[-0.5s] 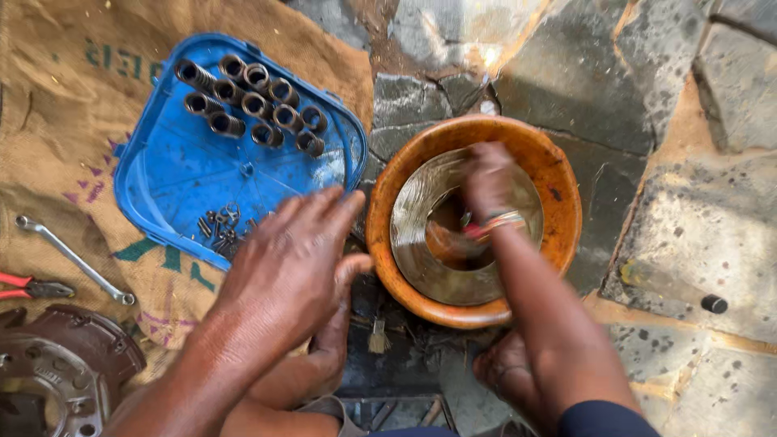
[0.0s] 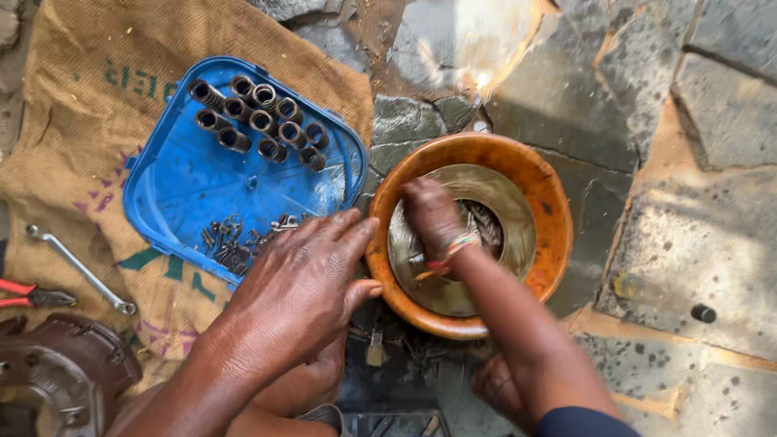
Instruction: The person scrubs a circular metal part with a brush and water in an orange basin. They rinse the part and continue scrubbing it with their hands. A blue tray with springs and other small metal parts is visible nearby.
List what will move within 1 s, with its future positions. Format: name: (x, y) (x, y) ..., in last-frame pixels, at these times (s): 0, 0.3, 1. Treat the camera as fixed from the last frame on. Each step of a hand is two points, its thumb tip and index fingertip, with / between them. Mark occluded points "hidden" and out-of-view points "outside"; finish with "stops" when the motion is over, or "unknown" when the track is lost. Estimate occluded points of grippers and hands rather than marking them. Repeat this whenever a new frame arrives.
small dark scrubbing pad: (410, 189) (408, 216) (563, 248)
right hand: (432, 187)/(427, 181) (430, 228)/(420, 212) (487, 329)/(482, 320)

